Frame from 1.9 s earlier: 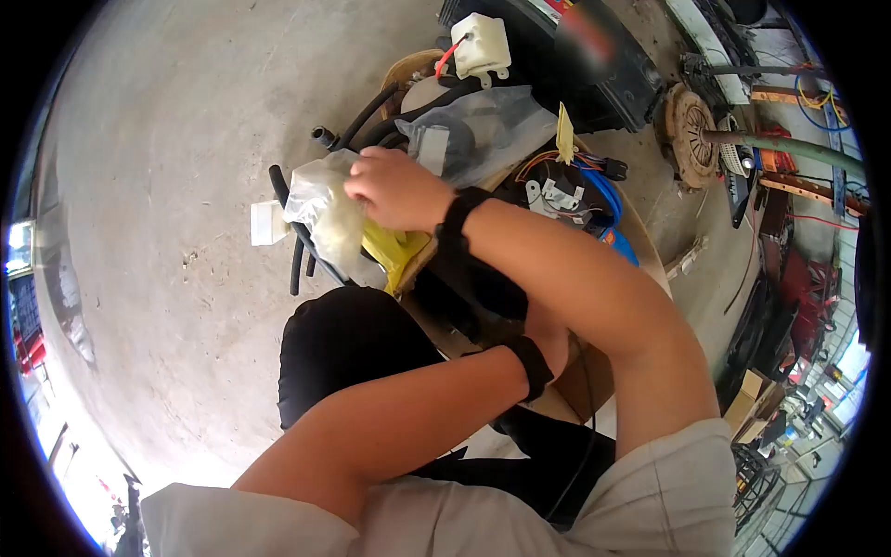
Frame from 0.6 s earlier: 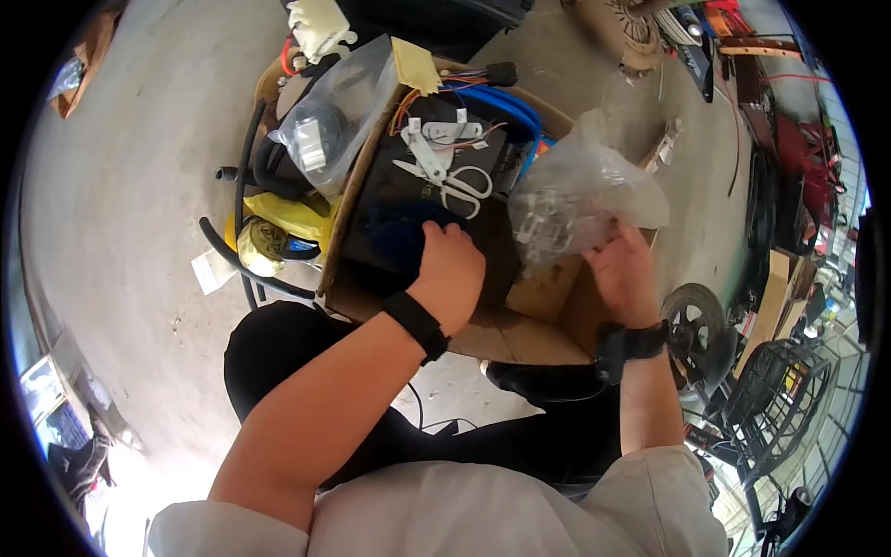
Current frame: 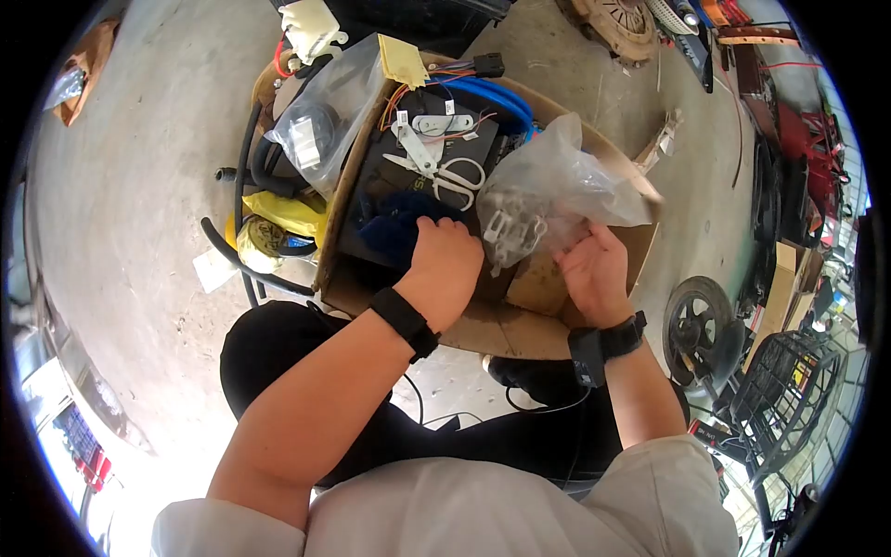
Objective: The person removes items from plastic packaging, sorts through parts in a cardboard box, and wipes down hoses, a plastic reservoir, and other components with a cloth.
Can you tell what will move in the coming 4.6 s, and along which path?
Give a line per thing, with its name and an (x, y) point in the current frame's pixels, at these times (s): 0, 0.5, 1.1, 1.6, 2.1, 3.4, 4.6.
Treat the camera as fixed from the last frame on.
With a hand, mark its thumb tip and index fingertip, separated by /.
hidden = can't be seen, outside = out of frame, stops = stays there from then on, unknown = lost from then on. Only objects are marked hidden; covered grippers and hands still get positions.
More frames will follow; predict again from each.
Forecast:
small clear bag of metal parts: (550, 195) (548, 182) (501, 204) (508, 189) (504, 181) (491, 177) (491, 177)
yellow plastic bag: (288, 214) (288, 214) (288, 214) (288, 214) (288, 214) (265, 210) (549, 277)
left hand: (453, 265)/(459, 252) (456, 264)/(465, 251) (458, 261)/(465, 247) (462, 265)/(465, 241) (456, 272)/(456, 256) (466, 252)/(477, 238) (452, 268)/(452, 263)
right hand: (594, 217)/(574, 197) (584, 217)/(570, 194) (515, 224)/(518, 183) (519, 163)/(501, 163) (508, 155)/(518, 154) (298, 219)/(301, 217) (572, 272)/(564, 261)

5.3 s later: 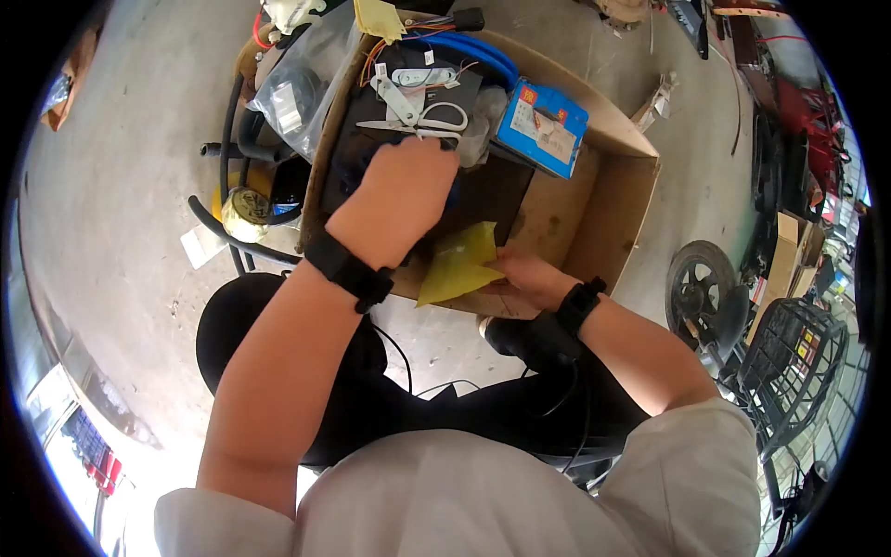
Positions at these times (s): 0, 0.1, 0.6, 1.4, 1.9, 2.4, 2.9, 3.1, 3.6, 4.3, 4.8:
yellow plastic bag: (461, 265) (466, 253) (446, 228) hidden hidden hidden hidden (455, 188) stops
large clear bag with round dark part: (303, 86) (303, 86) (303, 86) (303, 86) (303, 86) (279, 79) (193, 7) outside (545, 181) (497, 190) (530, 225)
left hand: (436, 182)/(449, 165) (434, 194)/(446, 176) (424, 194)/(437, 180) (434, 225)/(434, 197) (439, 253)/(437, 201) (437, 248)/(436, 202) (440, 237)/(438, 198) (424, 217)/(427, 191) (431, 209)/(433, 196) (449, 193)/(455, 176) (523, 196)/(542, 142)
right hand: (482, 259)/(469, 260) (480, 247)/(471, 247) (438, 214)/(442, 201) (479, 155)/(481, 134) (333, 26)/outside (299, 9)/(290, 1) unknown

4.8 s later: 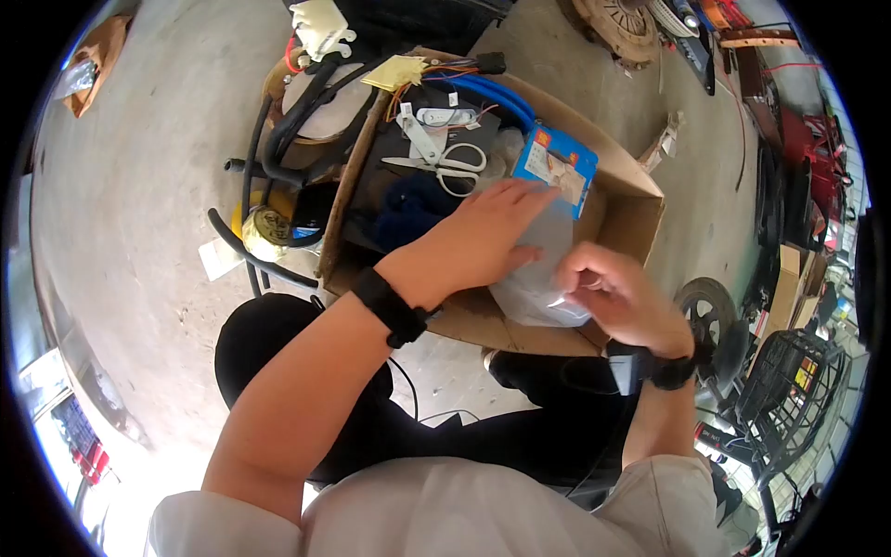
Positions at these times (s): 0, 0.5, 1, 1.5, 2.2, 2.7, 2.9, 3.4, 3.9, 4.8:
large clear bag with round dark part: (540, 265) (552, 223) (555, 222) (559, 228) (565, 257) (532, 267) (508, 260) hidden hidden hidden
black plastic block: (312, 206) (312, 206) (312, 206) (312, 206) (312, 206) (312, 206) (312, 206) (312, 206) (312, 206) (351, 137)
left hand: (535, 238)/(555, 189) (499, 184)/(496, 188) (504, 224)/(502, 204) (531, 197)/(522, 184) (534, 262)/(532, 242) (514, 247)/(521, 228) (498, 214)/(509, 193) (506, 203)/(506, 194) (547, 162)/(546, 138) (444, 15)/outside
right hand: (570, 298)/(575, 286) (602, 229)/(601, 212) (602, 236)/(597, 215) (604, 233)/(593, 233) (582, 232)/(579, 223) (542, 276)/(540, 263) (541, 279)/(537, 279) (467, 249)/(460, 244) (445, 193)/(444, 173) (391, 117)/(385, 117)

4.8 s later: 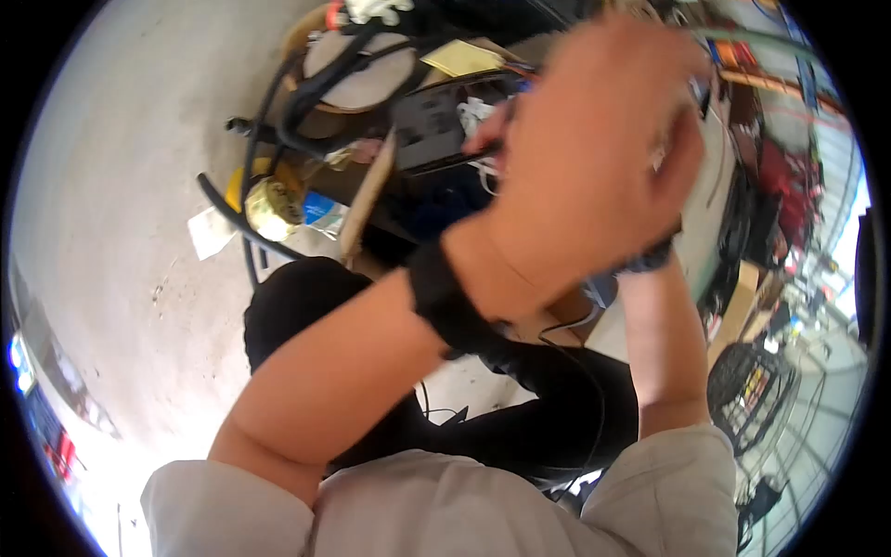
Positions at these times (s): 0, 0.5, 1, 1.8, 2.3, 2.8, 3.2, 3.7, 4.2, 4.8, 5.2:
large clear bag with round dark part: hidden (588, 292) (523, 239) (527, 245) (506, 245) (510, 229) (501, 217) (496, 224) (493, 250) (495, 241) (495, 241)
black plastic block: (434, 128) (615, 266) (640, 261) (529, 252) (509, 243) (533, 263) (533, 263) (525, 258) (562, 284) stops
round part wrapped in yellowish plastic: (273, 207) (273, 207) (273, 207) (273, 207) (273, 207) (273, 207) (273, 207) (273, 207) (273, 207) (287, 175) (594, 221)
left hand: (681, 128)/(700, 82) (587, 279)/(598, 264) (512, 268)/(520, 245) (510, 242)/(532, 222) (491, 248)/(503, 229) (509, 251)/(513, 220) (492, 238)/(496, 215) (495, 251)/(501, 233) (332, 217)/(306, 198) (272, 174)/(259, 185) (590, 227)/(568, 193)
right hand: (517, 134)/(499, 126) (635, 263)/(635, 264) (661, 262)/(661, 254) (548, 229)/(546, 226) (519, 225)/(520, 203) (523, 216)/(521, 211) (531, 220)/(530, 213) (514, 251)/(516, 246) (522, 247)/(525, 244) (563, 229)/(556, 226) (613, 222)/(595, 202)

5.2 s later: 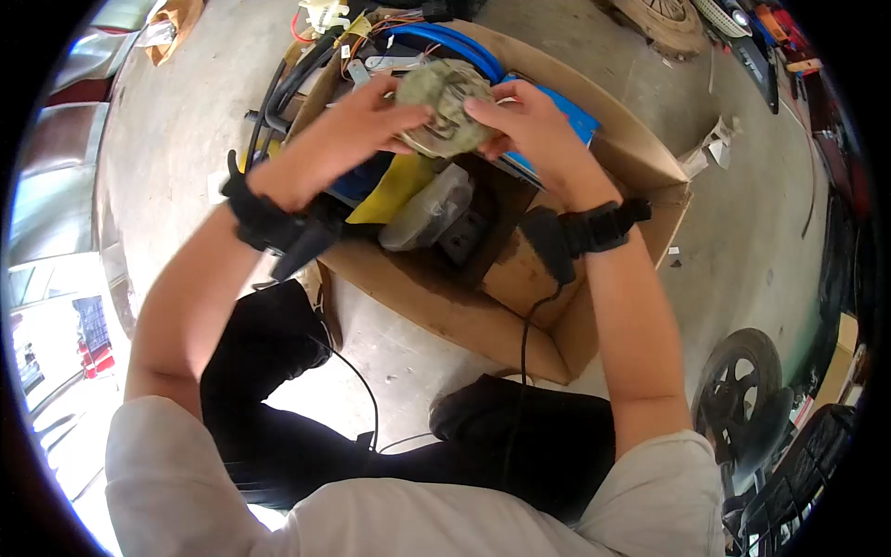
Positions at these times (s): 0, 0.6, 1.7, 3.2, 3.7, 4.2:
round part wrapped in yellowish plastic: (443, 107) (515, 209) (505, 204) stops
thick curved black rubber hose: (290, 86) (290, 86) (280, 90) outside (567, 123) (546, 116)
dark blue cloth glove: (356, 178) (356, 178) (356, 178) (446, 72) (509, 130) (546, 176)
left hand: (425, 111)/(419, 92) (459, 255)/(464, 230) (250, 119)/(243, 121) outside (467, 206)/(475, 146) (472, 291)/(455, 231)
right hand: (469, 99)/(485, 104) (532, 213)/(540, 214) outside outside (576, 101)/(517, 68) (640, 114)/(565, 51)

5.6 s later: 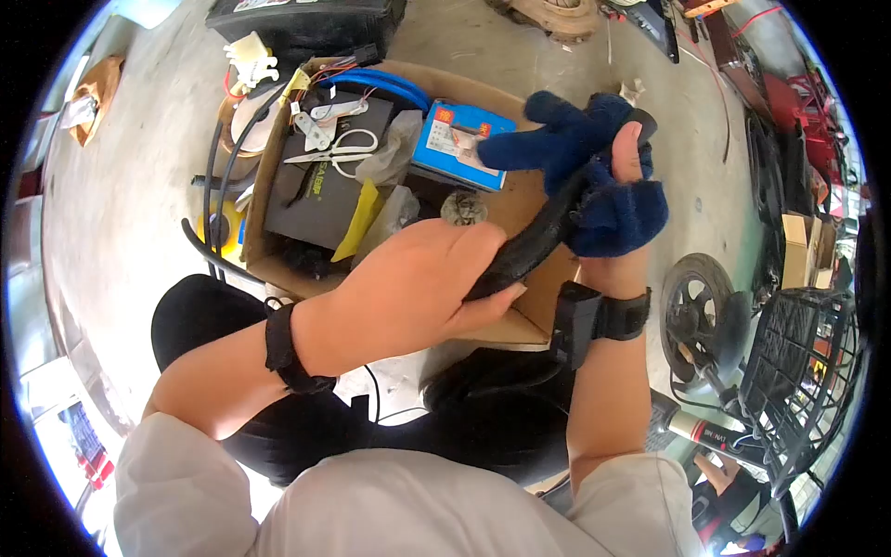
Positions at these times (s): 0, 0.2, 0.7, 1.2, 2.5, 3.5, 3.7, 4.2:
thick curved black rubber hose: (536, 240) (535, 237) (488, 97) (427, 134) (426, 291) (393, 292) stops
dark blue cloth glove: (588, 170) (599, 173) (526, 163) (428, 215) (589, 126) (579, 139) (525, 145) (475, 103)
left hand: (500, 302)/(489, 251) (494, 300)/(484, 250) (445, 140)/(454, 111) (417, 122)/(413, 119) (417, 301)/(425, 284) (469, 155)/(455, 132) (467, 148)/(467, 139) (407, 38)/(405, 18)
right hand: (634, 124)/(607, 127) (634, 128)/(614, 121) (523, 175)/(500, 138) (426, 221)/(412, 183) (674, 120)/(645, 97) (660, 153)/(646, 123) (572, 152)/(568, 103) (585, 147)/(572, 90)

